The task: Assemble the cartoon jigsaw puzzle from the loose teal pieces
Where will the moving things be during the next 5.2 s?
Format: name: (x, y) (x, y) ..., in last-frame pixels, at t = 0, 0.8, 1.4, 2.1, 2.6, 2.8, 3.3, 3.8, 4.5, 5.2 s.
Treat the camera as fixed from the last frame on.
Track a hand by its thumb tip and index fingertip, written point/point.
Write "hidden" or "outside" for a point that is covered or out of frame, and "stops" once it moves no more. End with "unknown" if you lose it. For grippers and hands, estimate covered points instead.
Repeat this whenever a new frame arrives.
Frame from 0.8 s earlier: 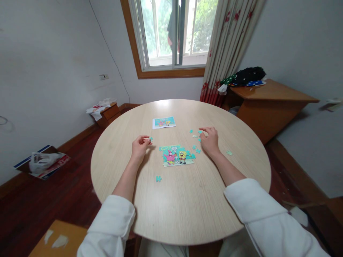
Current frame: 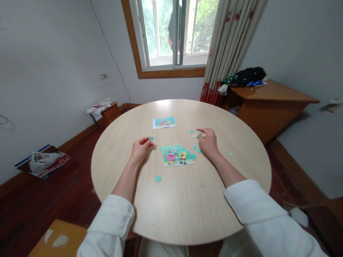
teal jigsaw piece: (152, 138) (161, 143) (168, 149) stops
left hand: (153, 139)/(150, 139) (162, 144)/(158, 149) (168, 150)/(164, 155) stops
right hand: (200, 134)/(196, 130) (186, 140)/(181, 139) (171, 149)/(170, 150) stops

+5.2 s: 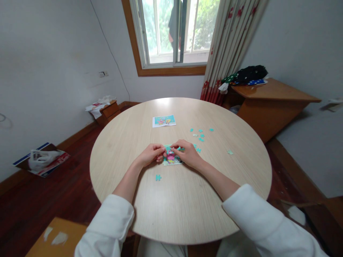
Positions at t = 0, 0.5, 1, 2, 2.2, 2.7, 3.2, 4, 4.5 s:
teal jigsaw piece: (168, 148) (174, 142) (184, 140) (184, 144) stops
left hand: (168, 149)/(164, 154) (167, 148)/(163, 153) (160, 142)/(160, 145) (155, 142)/(160, 143) stops
right hand: (171, 149)/(171, 149) (176, 143)/(175, 144) (187, 140)/(186, 142) (185, 144)/(184, 145) (185, 144)/(184, 145) (186, 144)/(184, 145) (189, 142)/(183, 142) (188, 143)/(181, 141) (188, 145)/(182, 147)

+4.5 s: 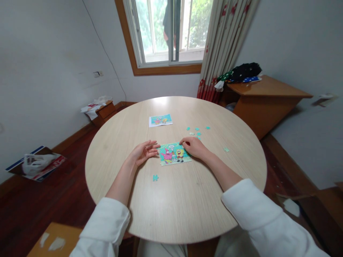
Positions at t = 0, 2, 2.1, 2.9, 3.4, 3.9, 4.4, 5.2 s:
teal jigsaw piece: (155, 178) (155, 178) (155, 178) (153, 168) (145, 151) (146, 148) (150, 147) (147, 141)
right hand: (185, 144)/(179, 146) (219, 133)/(214, 132) (216, 133)/(211, 132) (208, 133)/(202, 134) (199, 136)/(195, 132) (195, 137)/(194, 139) (194, 137)/(196, 138) (194, 135)/(193, 135)

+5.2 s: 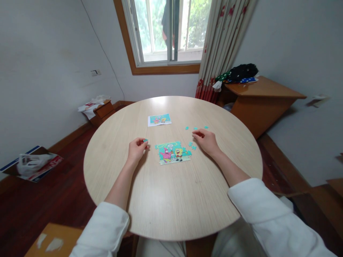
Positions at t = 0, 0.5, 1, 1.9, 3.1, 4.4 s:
pale whitish jigsaw piece: (193, 134) (191, 136) (190, 135) (189, 137) (188, 135) (167, 149)
left hand: (149, 141)/(146, 141) (148, 141)/(147, 140) (148, 140)/(147, 139) (146, 145)/(147, 143) (146, 145)/(147, 142) (167, 153)/(166, 148)
right hand: (193, 135)/(192, 134) (190, 134)/(193, 134) (189, 134)/(190, 133) (188, 136)/(188, 134) (187, 139)/(188, 134) (168, 152)/(167, 149)

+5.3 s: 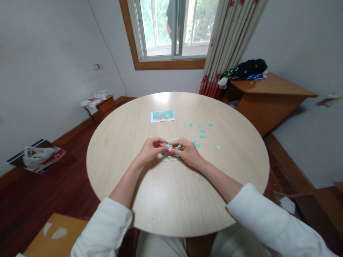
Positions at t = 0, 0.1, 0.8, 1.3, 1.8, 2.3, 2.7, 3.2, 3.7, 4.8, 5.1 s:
pale whitish jigsaw piece: (169, 146) (169, 146) (162, 152) (161, 159) stops
left hand: (169, 149)/(168, 145) (169, 148)/(168, 146) (164, 152)/(159, 152) (164, 158)/(158, 158) (163, 158)/(158, 157) (164, 158)/(159, 157) (163, 158)/(159, 157) (163, 159)/(158, 158) (162, 154)/(158, 157) (153, 139)/(151, 144) (147, 134)/(139, 139)
right hand: (171, 150)/(168, 145) (171, 150)/(168, 145) (171, 148)/(169, 145) (171, 149)/(169, 145) (171, 149)/(169, 145) (170, 151)/(168, 150) (170, 152)/(169, 151) (170, 152)/(169, 152) (172, 149)/(169, 149) (180, 142)/(176, 142) (193, 133)/(189, 132)

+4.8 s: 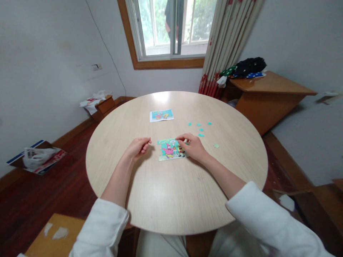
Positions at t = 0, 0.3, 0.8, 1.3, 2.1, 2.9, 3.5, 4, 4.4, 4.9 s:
left hand: (153, 138)/(150, 143) (146, 134)/(138, 139) (142, 132)/(134, 139) (139, 135)/(133, 139) (137, 136)/(130, 140) stops
right hand: (179, 141)/(175, 141) (192, 132)/(188, 132) (211, 127)/(206, 125) (212, 128)/(210, 123) (209, 128)/(209, 126) (209, 128)/(210, 127) (211, 128)/(208, 126) (188, 138)/(185, 138) (184, 142)/(183, 139) (186, 141)/(182, 139)

